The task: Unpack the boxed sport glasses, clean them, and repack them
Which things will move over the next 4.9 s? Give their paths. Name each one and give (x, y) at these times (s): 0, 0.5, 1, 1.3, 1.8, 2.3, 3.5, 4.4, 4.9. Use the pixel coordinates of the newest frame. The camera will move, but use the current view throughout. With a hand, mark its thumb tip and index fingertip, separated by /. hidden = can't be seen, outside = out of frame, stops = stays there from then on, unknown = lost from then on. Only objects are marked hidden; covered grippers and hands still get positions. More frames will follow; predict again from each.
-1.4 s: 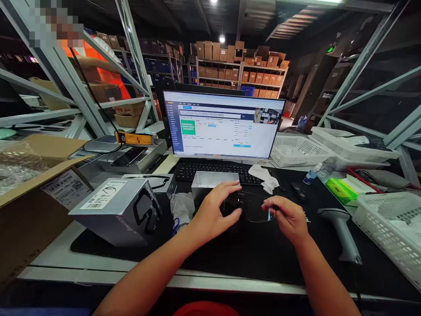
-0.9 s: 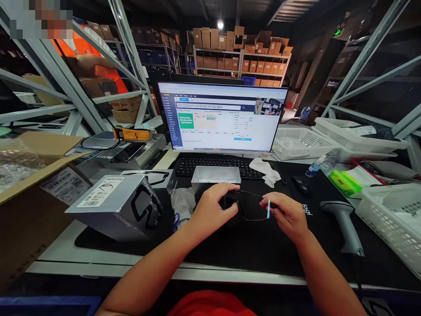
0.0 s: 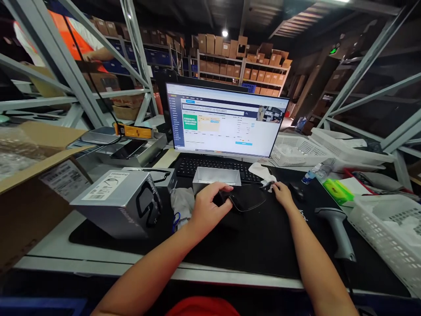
black sport glasses: (242, 198) (227, 194) (208, 191) (212, 192) (221, 186) (217, 194) (222, 199) (227, 199) (221, 195)
crumpled white tissue: (268, 180) (240, 200) (214, 196) (216, 196) (224, 194) (217, 194) (229, 197) (239, 189) (254, 185)
left hand: (229, 196)/(231, 190) (220, 197)/(223, 187) (210, 192)/(209, 181) (210, 192)/(210, 179) (220, 195)/(221, 182) (209, 192)/(213, 180) (217, 199)/(222, 185) (218, 198)/(225, 185) (209, 192)/(212, 179)
right hand: (271, 179)/(272, 181) (249, 190)/(255, 184) (221, 203)/(219, 181) (215, 206)/(217, 182) (222, 197)/(241, 191) (218, 207)/(234, 193) (225, 192)/(232, 184) (235, 184)/(242, 188) (251, 171)/(252, 172)

